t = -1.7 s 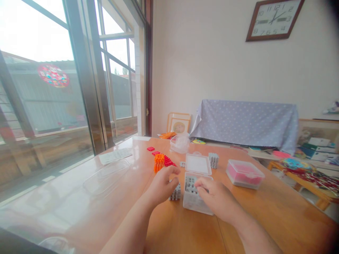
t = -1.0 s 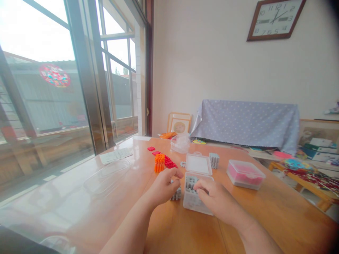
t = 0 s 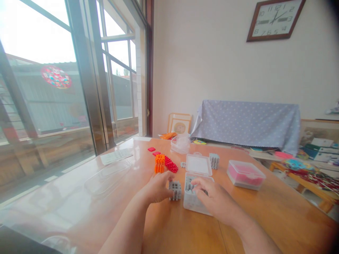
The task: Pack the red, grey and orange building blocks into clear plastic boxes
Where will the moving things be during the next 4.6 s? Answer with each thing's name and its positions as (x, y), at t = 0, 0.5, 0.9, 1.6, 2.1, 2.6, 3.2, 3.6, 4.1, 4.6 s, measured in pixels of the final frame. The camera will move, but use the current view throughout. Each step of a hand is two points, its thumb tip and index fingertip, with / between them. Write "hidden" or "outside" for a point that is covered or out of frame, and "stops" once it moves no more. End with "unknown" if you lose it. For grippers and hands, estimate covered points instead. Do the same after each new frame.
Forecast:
grey building block 2: (174, 188) (184, 177) (195, 181) (192, 184) (191, 184) (191, 184) hidden hidden hidden hidden
grey building block 3: hidden hidden hidden hidden hidden (174, 189) (190, 180) (198, 179) (192, 184) (192, 184)
left hand: (170, 193)/(174, 181) (180, 186)/(185, 171) (183, 184)/(186, 167) (174, 178)/(178, 174) (173, 180)/(177, 176) (172, 195)/(174, 183) (183, 189)/(188, 173) (177, 180)/(182, 169) (170, 187)/(175, 179) (174, 197)/(175, 186)
right hand: (199, 189)/(191, 186) (201, 178)/(196, 171) (204, 177)/(200, 177) (200, 190)/(195, 191) (200, 190)/(195, 195) (200, 187)/(194, 189) (201, 177)/(196, 172) (205, 178)/(203, 178) (201, 186)/(197, 187) (203, 188)/(195, 189)

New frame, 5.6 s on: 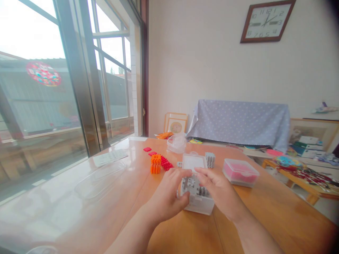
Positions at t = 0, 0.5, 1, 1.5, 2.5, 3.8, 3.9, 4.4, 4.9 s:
grey building block 4: (190, 183) (207, 182) (205, 184) (204, 189) hidden hidden hidden hidden hidden
grey building block 5: hidden hidden hidden hidden (173, 191) (192, 181) (193, 182) (207, 180) (205, 186)
left hand: (185, 195)/(193, 176) (185, 194)/(193, 184) (185, 192)/(191, 186) (185, 195)/(193, 193) (169, 183)/(172, 176) (188, 190)/(188, 172) (190, 193)/(191, 175) (188, 197)/(189, 190) (184, 195)/(186, 193)
right hand: (199, 177)/(193, 170) (211, 180)/(209, 179) (210, 182)/(208, 182) (213, 192)/(204, 190) (210, 185)/(205, 183) (201, 177)/(194, 171) (201, 179)/(193, 174) (211, 181)/(209, 179) (211, 186)/(209, 187)

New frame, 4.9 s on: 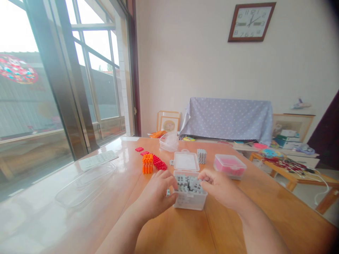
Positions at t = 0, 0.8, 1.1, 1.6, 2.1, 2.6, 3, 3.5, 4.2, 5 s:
grey building block 6: hidden hidden hidden (163, 192) (161, 191) (181, 179) (192, 175) (193, 181) (192, 183) hidden
left hand: (174, 194)/(176, 192) (173, 194)/(175, 191) (165, 184)/(169, 180) (157, 198)/(161, 185) (157, 196)/(160, 185) (173, 189)/(180, 175) (178, 192)/(185, 176) (175, 191)/(182, 187) (175, 191)/(182, 188) (160, 200)/(162, 187)
right hand: (201, 183)/(199, 184) (202, 187)/(195, 191) (200, 186)/(196, 189) (198, 180)/(194, 181) (197, 179)/(194, 181) (193, 174)/(186, 169) (197, 174)/(193, 171) (200, 180)/(197, 179) (200, 185)/(199, 194) (200, 176)/(195, 175)

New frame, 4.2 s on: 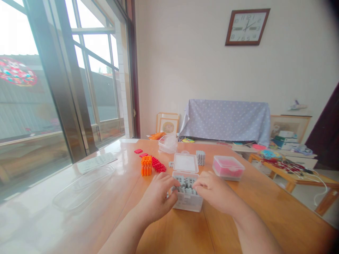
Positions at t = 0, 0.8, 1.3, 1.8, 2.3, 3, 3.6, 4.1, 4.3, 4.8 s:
grey building block 7: hidden (161, 195) (160, 194) (182, 184) (194, 177) (190, 186) (191, 184) hidden hidden hidden
left hand: (174, 193)/(180, 190) (158, 203)/(161, 189) (157, 198)/(159, 188) (175, 196)/(183, 180) (173, 193)/(180, 186) (174, 196)/(181, 191) (167, 191)/(175, 181) (158, 202)/(163, 195) (158, 201)/(162, 194) (159, 198)/(160, 193)
right hand: (199, 187)/(197, 195) (199, 178)/(193, 176) (198, 176)/(194, 174) (189, 179)/(183, 172) (199, 175)/(196, 173) (198, 186)/(194, 191) (201, 183)/(194, 185) (200, 184)/(194, 188) (200, 182)/(194, 183) (200, 179)/(193, 178)

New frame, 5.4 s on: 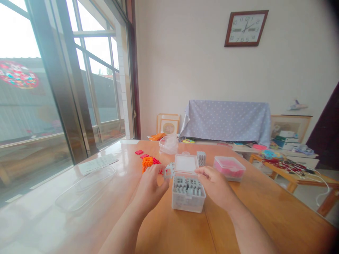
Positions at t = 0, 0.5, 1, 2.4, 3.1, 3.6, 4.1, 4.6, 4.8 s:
grey building block 8: (169, 173) (183, 178) (192, 177) (193, 182) hidden hidden hidden hidden hidden
left hand: (167, 179)/(167, 172) (178, 189)/(181, 175) (176, 184)/(180, 178) (179, 186)/(179, 177) (182, 202)/(166, 165) (182, 202)/(181, 177) (183, 207)/(181, 177) (185, 202)/(182, 177) (185, 202)/(182, 177)
right hand: (200, 175)/(195, 173) (187, 178)/(185, 169) (196, 174)/(195, 169) (200, 171)/(199, 165) (211, 160)/(199, 166) (193, 180)/(193, 181) (196, 203)/(189, 179) stops

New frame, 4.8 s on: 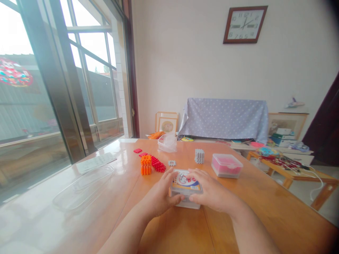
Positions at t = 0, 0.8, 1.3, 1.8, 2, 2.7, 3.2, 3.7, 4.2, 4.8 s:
clear plastic box with labelled hinged lid: (186, 191) (186, 191) (186, 189) (186, 187) (189, 186) (221, 162) (228, 152) (231, 151) stops
left hand: (183, 199)/(180, 175) (182, 200)/(179, 173) (176, 177)/(176, 170) (173, 173)/(179, 173) (173, 173)/(181, 172) (190, 157)/(195, 157) (214, 144)/(218, 148) (219, 146)/(222, 148) (204, 154)/(206, 157) (151, 175)/(151, 173)
right hand: (193, 198)/(185, 177) (193, 200)/(186, 176) (192, 204)/(191, 166) (193, 200)/(188, 168) (196, 198)/(191, 167) (228, 170)/(223, 148) (235, 156)/(236, 139) (237, 154)/(250, 136) (243, 150)/(259, 137) (187, 185)/(187, 173)

